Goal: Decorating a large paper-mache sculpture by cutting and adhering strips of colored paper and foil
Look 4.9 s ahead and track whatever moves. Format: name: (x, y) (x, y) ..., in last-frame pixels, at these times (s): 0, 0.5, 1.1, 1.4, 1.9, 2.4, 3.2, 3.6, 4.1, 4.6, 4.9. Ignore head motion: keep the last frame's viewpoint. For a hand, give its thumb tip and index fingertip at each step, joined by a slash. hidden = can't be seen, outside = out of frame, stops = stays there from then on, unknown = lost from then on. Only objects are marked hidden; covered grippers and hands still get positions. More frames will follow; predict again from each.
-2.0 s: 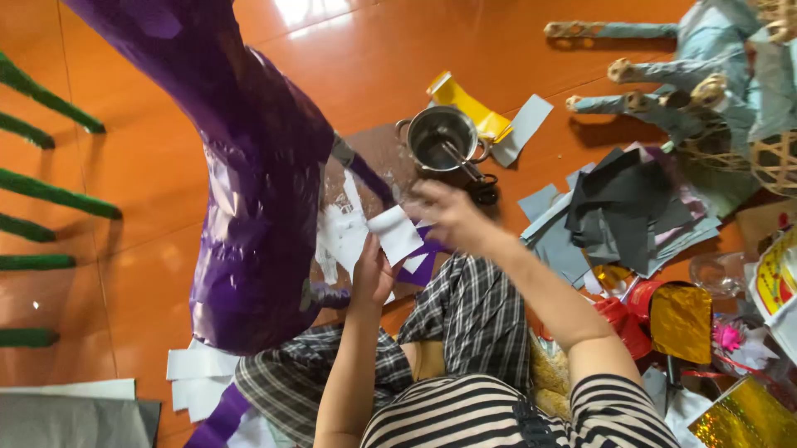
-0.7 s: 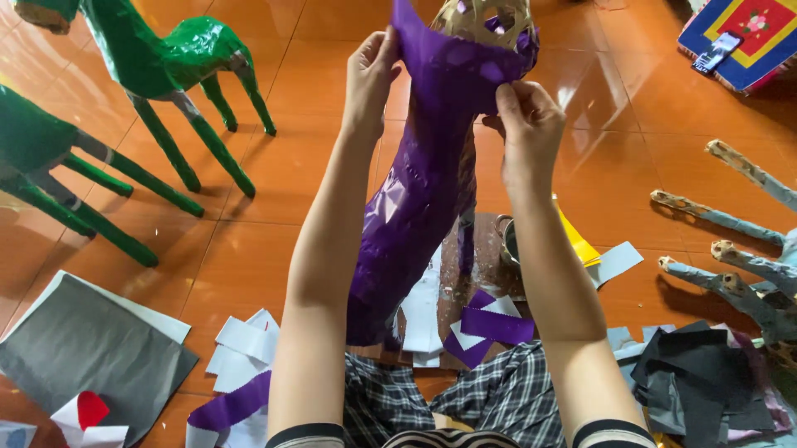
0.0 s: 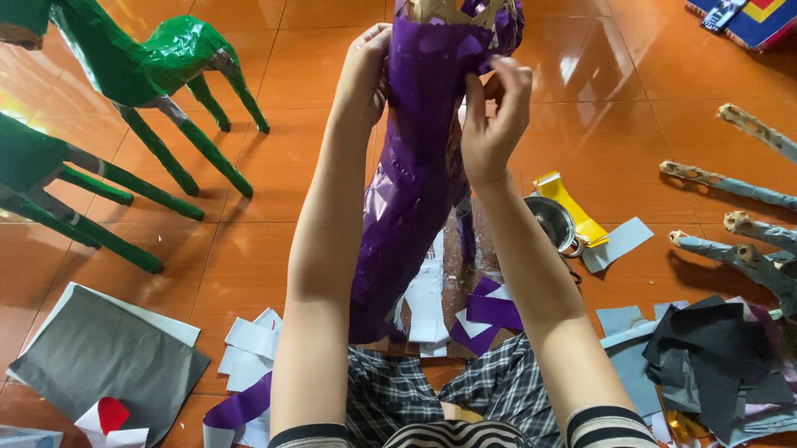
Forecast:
purple paper strip with white back: (426, 305) (426, 305) (426, 305) (426, 305) (434, 279) (435, 277) (414, 299) (411, 312) (407, 311) (414, 297) (414, 295)
long thin glue applicator: (543, 234) (543, 234) (543, 234) (543, 234) (559, 232) (526, 226) (432, 290) (419, 297) (433, 306) (441, 332) (459, 353)
left hand: (392, 27)/(400, 38) (396, 36)/(397, 25) (463, 341)/(465, 339) (437, 345)/(428, 331) (433, 338)/(410, 318) (431, 333)/(416, 322) (435, 335)/(425, 333) (435, 346)/(433, 344) (423, 344)/(425, 346) (419, 321)/(428, 326) (416, 317)/(426, 323)
right hand: (471, 74)/(488, 58) (464, 82)/(486, 34) (446, 348)/(446, 330) (498, 314)/(490, 304) (551, 265)/(549, 271) (536, 270)/(536, 261) (468, 341)/(466, 328) (448, 333)/(437, 306) (451, 328)/(448, 311) (473, 390)/(466, 365) (482, 392)/(475, 368)

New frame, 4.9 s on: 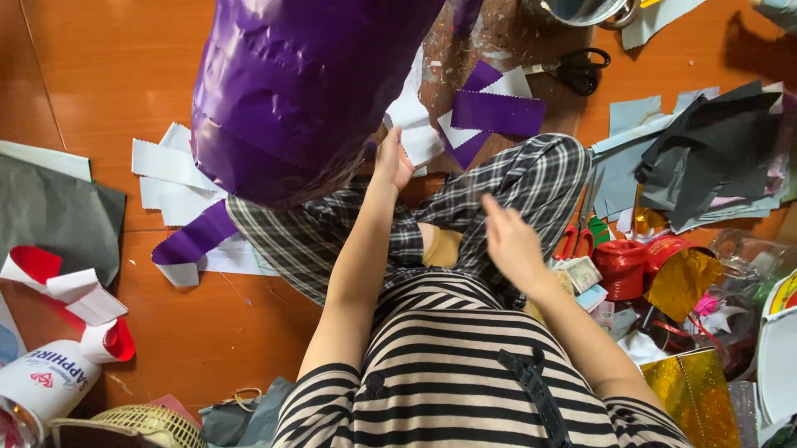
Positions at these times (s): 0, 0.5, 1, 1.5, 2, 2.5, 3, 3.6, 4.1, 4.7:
purple paper strip with white back: (415, 131) (446, 128) (518, 120) (588, 170) hidden hidden hidden hidden hidden hidden
long thin glue applicator: (471, 193) (608, 15) outside stops
left hand: (397, 121)/(409, 124) (417, 109)/(430, 106) (396, 92)/(436, 82) (492, 112)/(515, 107) unknown
right hand: (485, 219)/(479, 194) (582, 62)/(590, 62) (514, 102)/(516, 100) (502, 126)/(509, 98) outside unknown

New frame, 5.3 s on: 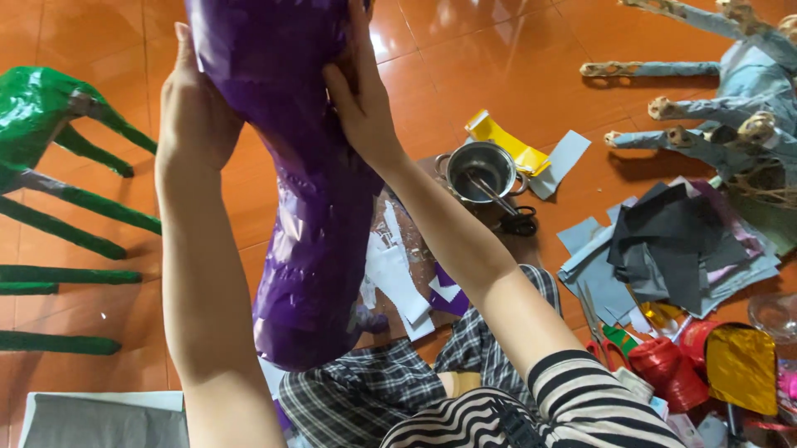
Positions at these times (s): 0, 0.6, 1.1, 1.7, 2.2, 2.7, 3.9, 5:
purple paper-mache horse: (318, 174) (318, 174) (326, 165) (294, 141) (385, 118) (371, 149) (329, 132) (382, 164)
purple paper strip with white back: (400, 284) (400, 284) (400, 284) (400, 284) (400, 284) (400, 284) (400, 284) (421, 235)
long thin glue applicator: (492, 194) (492, 194) (492, 194) (492, 194) (492, 194) (492, 194) (492, 194) (494, 65)
left hand: (178, 29)/(235, 21) outside unknown
right hand: (328, 72)/(355, 3) (389, 189)/(379, 150) (395, 182)/(379, 168) (362, 183)/(370, 178) (352, 208)/(368, 198) (437, 216)/(447, 179) (474, 206)/(474, 185) (499, 191)/(501, 191)

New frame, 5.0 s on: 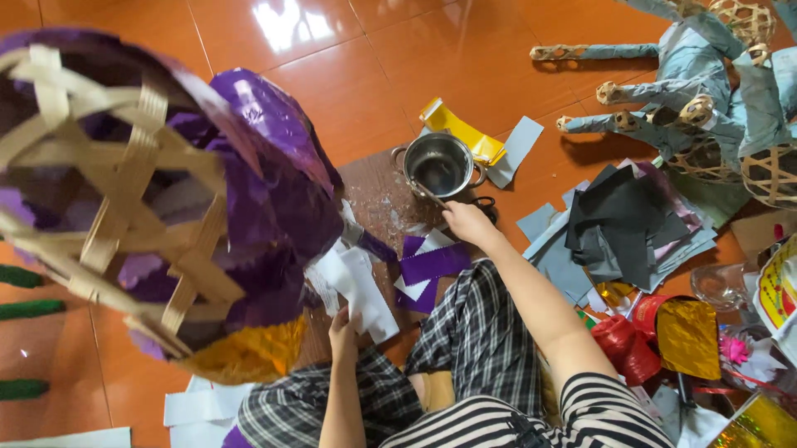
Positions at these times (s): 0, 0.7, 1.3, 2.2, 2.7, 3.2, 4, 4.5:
purple paper strip with white back: (361, 289) (344, 295) (333, 310) (314, 306) (322, 306) (311, 309) (332, 328) (321, 369)
long thin glue applicator: (430, 195) (425, 293) (329, 293) (371, 348) (330, 272) (331, 264) (437, 267) (422, 197)
left hand: (362, 308)/(348, 304) (378, 304)/(358, 295) (372, 318)/(365, 314) (344, 311)/(352, 315) (349, 316)/(360, 309) (343, 312)/(348, 310) (342, 319)/(345, 308) (331, 320)/(336, 303)
right hand: (446, 213)/(447, 210) (461, 317)/(449, 308) (346, 301)/(362, 300) (414, 376)/(399, 352) (360, 288)/(355, 279) (361, 282)/(357, 274) (443, 290)/(443, 276) (416, 226)/(416, 205)

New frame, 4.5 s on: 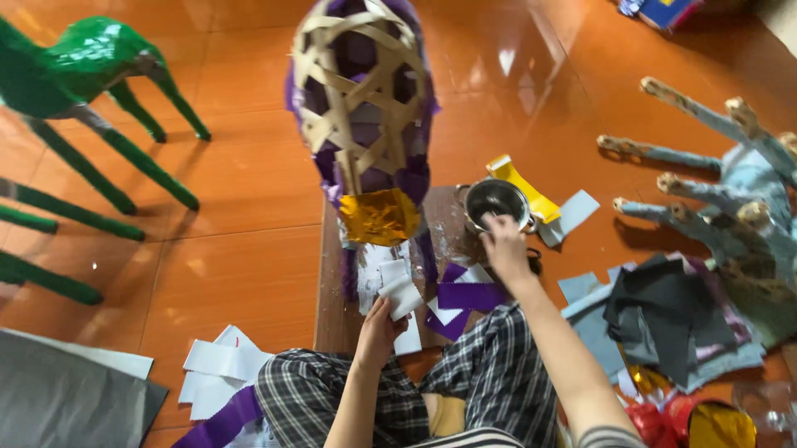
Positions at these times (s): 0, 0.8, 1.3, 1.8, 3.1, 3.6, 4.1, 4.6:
purple paper strip with white back: (398, 296) (410, 294) (389, 97) outside (318, 92) hidden hidden hidden
long thin glue applicator: (493, 217) (516, 231) stops
left hand: (388, 299)/(394, 288) (408, 308)/(403, 298) (194, 161)/(189, 162) (199, 23)/outside (324, 94)/(343, 84) (309, 122)/(318, 76) (307, 150)/(306, 110) (255, 244)/(246, 199)
right hand: (480, 243)/(485, 224) (436, 292)/(432, 293) (587, 1)/(592, 43) unknown

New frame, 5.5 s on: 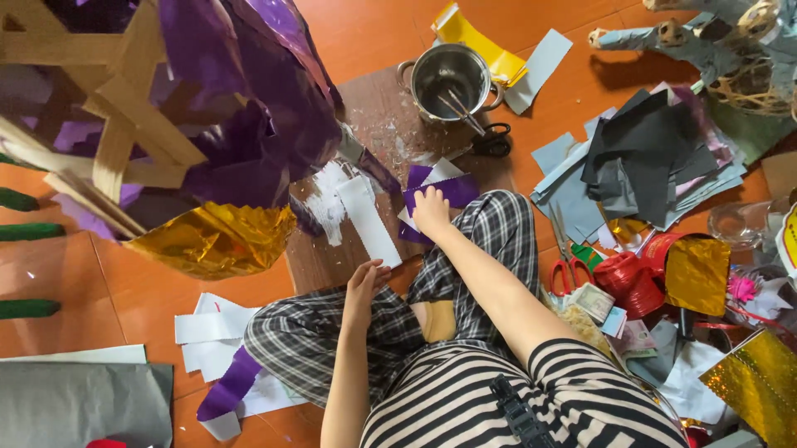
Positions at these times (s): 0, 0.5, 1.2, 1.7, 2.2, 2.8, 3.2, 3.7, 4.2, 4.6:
purple paper strip with white back: (448, 193) (446, 194) (425, 211) (385, 280) (391, 273) (365, 260) (367, 277) (372, 279) (347, 277) (377, 281)
left hand: (372, 266)/(380, 259) (362, 276)/(370, 269) (374, 270)/(380, 261) (376, 265)/(377, 264) (398, 272)/(391, 261) (374, 262)/(365, 246) (398, 263)/(398, 252) (392, 265)/(393, 250) (333, 263)/(334, 259) (360, 257)/(359, 251)
right hand: (413, 211)/(419, 199) (408, 208)/(417, 195) (428, 205)/(423, 202) (394, 271)/(396, 267) (399, 235)/(403, 256) (394, 244)/(412, 256) (405, 244)/(415, 255) (406, 238)/(400, 247) (419, 230)/(416, 233) (396, 269)/(388, 244)

